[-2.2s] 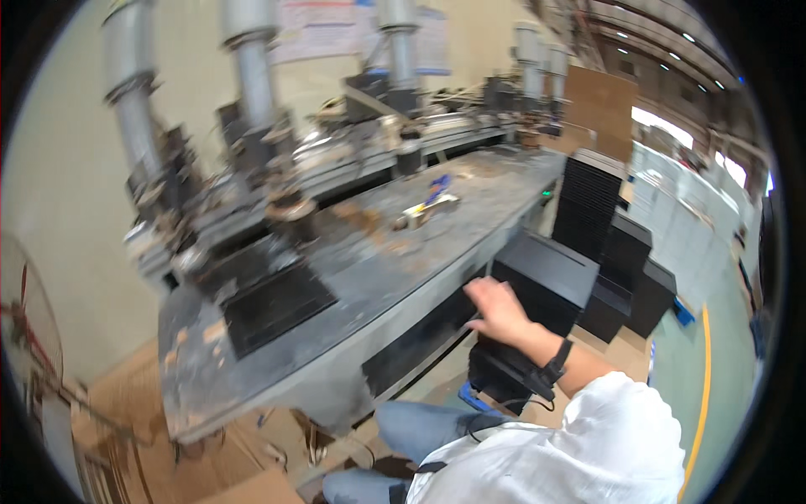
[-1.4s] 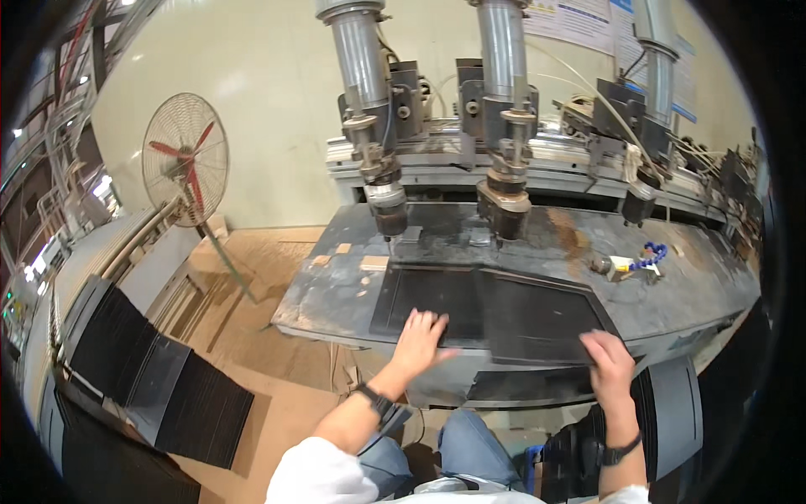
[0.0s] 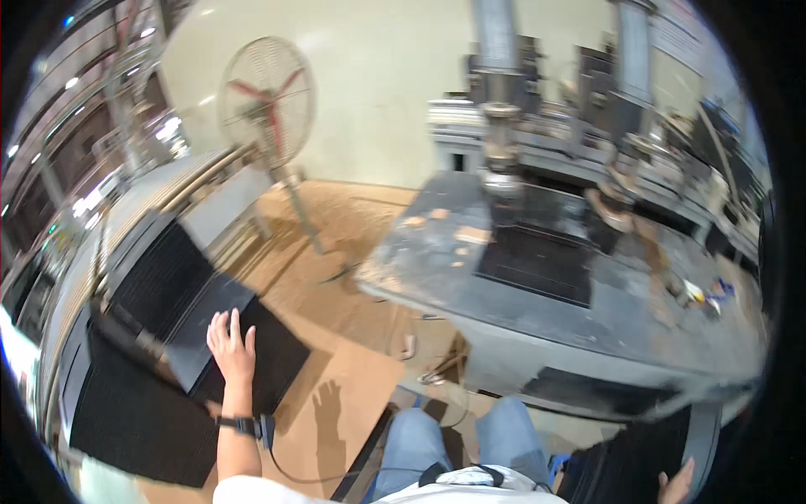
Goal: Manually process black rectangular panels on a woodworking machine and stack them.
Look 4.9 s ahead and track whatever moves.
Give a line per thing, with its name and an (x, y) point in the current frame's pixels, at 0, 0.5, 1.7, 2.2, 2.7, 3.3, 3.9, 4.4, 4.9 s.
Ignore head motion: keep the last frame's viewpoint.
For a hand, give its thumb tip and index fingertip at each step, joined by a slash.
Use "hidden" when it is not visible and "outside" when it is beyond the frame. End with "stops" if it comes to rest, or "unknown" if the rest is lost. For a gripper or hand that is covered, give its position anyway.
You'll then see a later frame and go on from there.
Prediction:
black rectangular panel: (535, 263) (539, 265) (204, 325) (207, 317) (207, 317) (207, 317) hidden hidden hidden
black rectangular panel: (701, 444) (691, 400) (535, 263) (535, 263) (538, 269) (273, 355) (203, 311) stops
black rectangular panel: hidden (702, 449) (702, 449) (702, 449) (641, 368) (537, 259) (542, 265) (530, 265) (501, 337)
black rectangular panel: hidden hidden hidden hidden (696, 457) hidden hidden (684, 435) (574, 299)
left hand: (261, 330)/(244, 310) (542, 304)/(530, 272) (218, 350)/(207, 335) (295, 318)/(282, 295) (544, 317)/(531, 280) (260, 392)/(261, 377) (222, 338)/(203, 325) (526, 302)/(519, 273) (474, 364)/(487, 342)
right hand: (669, 477)/(690, 464) (676, 472)/(690, 448) (585, 325)/(586, 290) unknown

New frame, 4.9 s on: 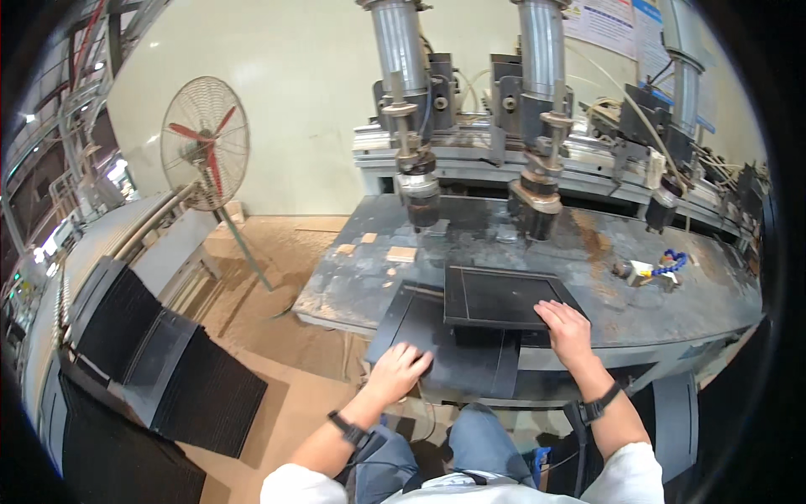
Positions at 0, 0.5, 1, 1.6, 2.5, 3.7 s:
black rectangular panel: (443, 346) (189, 379) (153, 355) (153, 355) hidden hidden
black rectangular panel: (510, 299) (475, 265) (475, 269) (467, 270) (193, 372) (153, 349)
black rectangular panel: (675, 422) hidden hidden (664, 408) (468, 268) (472, 272)
left hand: (419, 375)/(428, 353) (183, 420)/(179, 406) (174, 379)/(156, 367) (471, 304)/(455, 277) (176, 421)/(172, 410) (474, 307)/(458, 279)
right hand: (552, 326)/(542, 310) (496, 301)/(497, 280) (633, 362)/(645, 335) (652, 459)/(666, 437) (490, 303)/(488, 283) (662, 422)/(666, 400)

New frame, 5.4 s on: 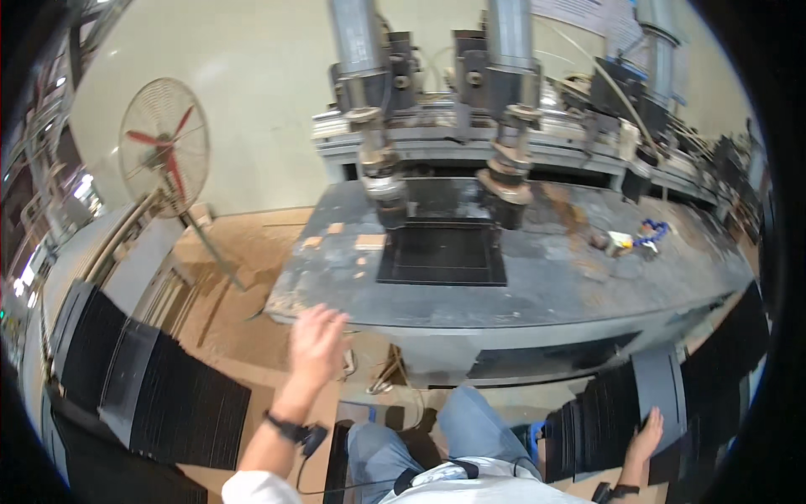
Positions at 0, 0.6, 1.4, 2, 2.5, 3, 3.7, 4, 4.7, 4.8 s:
black rectangular panel: (442, 255) (415, 307) (122, 381) (119, 376) (119, 376) (119, 376) hidden hidden hidden hidden
black rectangular panel: (659, 393) (523, 295) (437, 253) (437, 253) (438, 261) (315, 400) (117, 369) stops
black rectangular panel: hidden (662, 393) (659, 393) (657, 393) (592, 305) (448, 252) (442, 255) (442, 255) (417, 348) (393, 389)
black rectangular panel: hidden hidden hidden hidden (664, 410) (664, 410) (656, 397) (655, 396) (505, 283) (477, 269)
left hand: (343, 339)/(345, 316) (421, 357)/(423, 329) (136, 412)/(122, 394) (334, 336)/(333, 313) (449, 305)/(430, 273) (272, 431)/(279, 428) (136, 390)/(115, 380) (336, 333)/(330, 309) (385, 388)/(399, 369) (350, 421)/(364, 410)
right hand: (637, 432)/(655, 409) (573, 323)/(562, 308) (479, 282)/(476, 254) (642, 431)/(656, 411) (637, 359)/(630, 335) (475, 290)/(471, 269) (631, 353)/(644, 331) (636, 440)/(651, 417) (540, 310)/(530, 292) (505, 301)/(498, 282)

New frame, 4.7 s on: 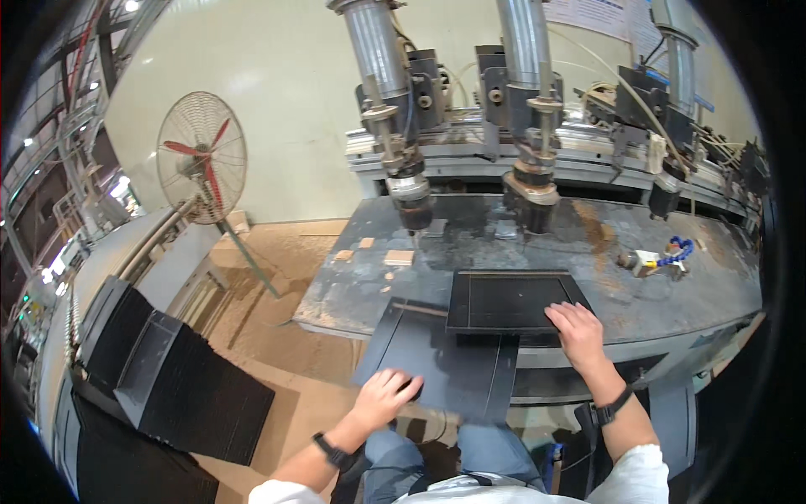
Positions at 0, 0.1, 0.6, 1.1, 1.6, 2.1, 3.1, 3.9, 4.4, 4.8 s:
black rectangular panel: (438, 360) (409, 397) (149, 362) (143, 355) (143, 355) (143, 355) hidden hidden hidden hidden
black rectangular panel: (516, 301) (494, 285) (451, 274) (461, 271) (471, 271) (385, 390) (137, 355) (137, 355) hidden hidden
black rectangular panel: (673, 422) (673, 422) (673, 422) (673, 422) (681, 365) (488, 280) (458, 272) (437, 350) (166, 368) (135, 351)
black rectangular panel: hidden hidden hidden hidden (660, 429) (660, 429) (670, 421) (518, 303) (467, 265) (469, 270)
left hand: (404, 397)/(420, 379) (366, 424)/(380, 415) (148, 395)/(142, 378) (193, 368)/(178, 351) (479, 306)/(462, 278) (345, 417)/(356, 403) (257, 357)/(247, 337) (412, 383)/(423, 363) (161, 416)/(155, 397) (151, 371)/(136, 358)
right hand: (563, 329)/(553, 310) (530, 319)/(524, 299) (504, 302)/(504, 274) (648, 453)/(671, 427) (680, 440)/(689, 413) (520, 311)/(514, 294) (633, 461)/(667, 443) (569, 325)/(556, 309) (496, 302)/(495, 280) (594, 328)/(600, 300)

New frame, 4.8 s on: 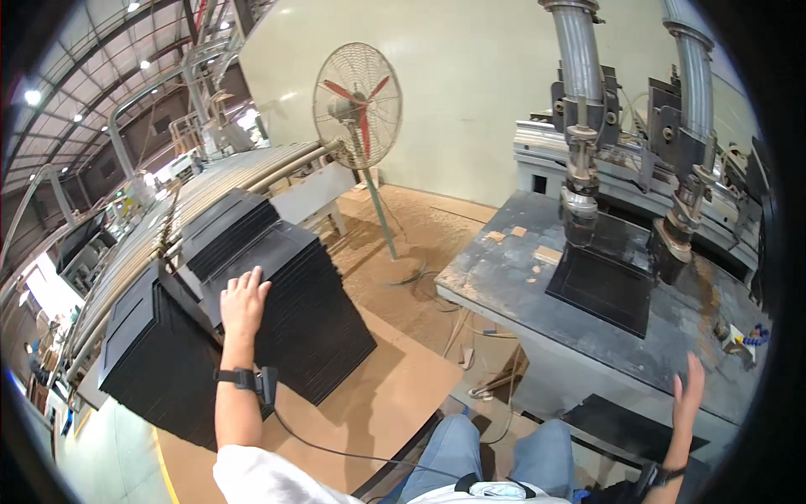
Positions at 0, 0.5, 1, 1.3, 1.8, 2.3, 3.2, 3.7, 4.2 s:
black rectangular panel: (601, 290) (601, 290) (578, 323) (478, 364) (259, 266) (273, 257) (273, 257) hidden hidden
black rectangular panel: hidden hidden (669, 357) (614, 291) (600, 286) (600, 286) (533, 375) (265, 256) (264, 251)
black rectangular panel: hidden hidden hidden hidden hidden hidden (650, 312) (603, 284) (608, 289)
left hand: (268, 287)/(256, 270) (562, 325)/(570, 303) (566, 370)/(575, 340) (423, 378)/(436, 377) (256, 291)/(250, 274) (472, 310)/(481, 289) (485, 380)/(497, 371) (245, 291)/(245, 272) (338, 286)/(334, 261)

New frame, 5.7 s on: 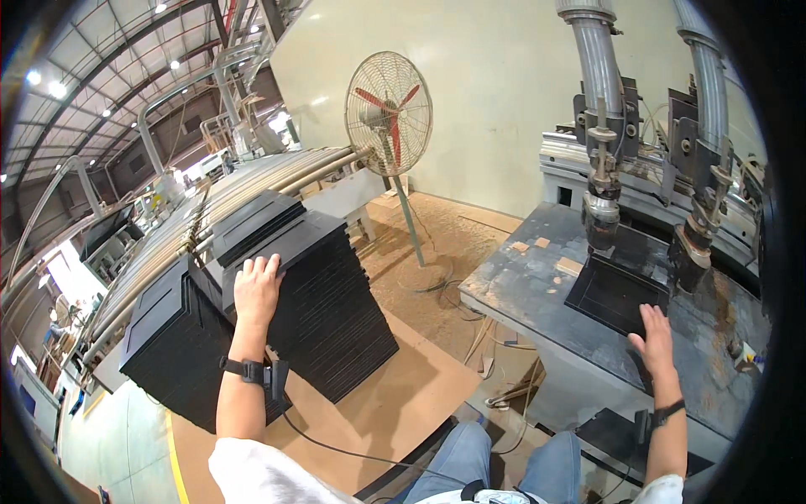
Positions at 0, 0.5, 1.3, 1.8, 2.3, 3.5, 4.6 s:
black rectangular panel: (617, 300) (632, 296) (569, 372) (300, 250) (298, 239) (298, 239) hidden
black rectangular panel: hidden hidden (652, 324) (622, 297) (629, 298) (415, 305) (275, 241)
left hand: (282, 275)/(276, 259) (499, 308)/(509, 283) (514, 386)/(532, 377) (277, 282)/(279, 264) (365, 270)/(359, 247) (355, 338)/(366, 326) (234, 330)/(229, 313)

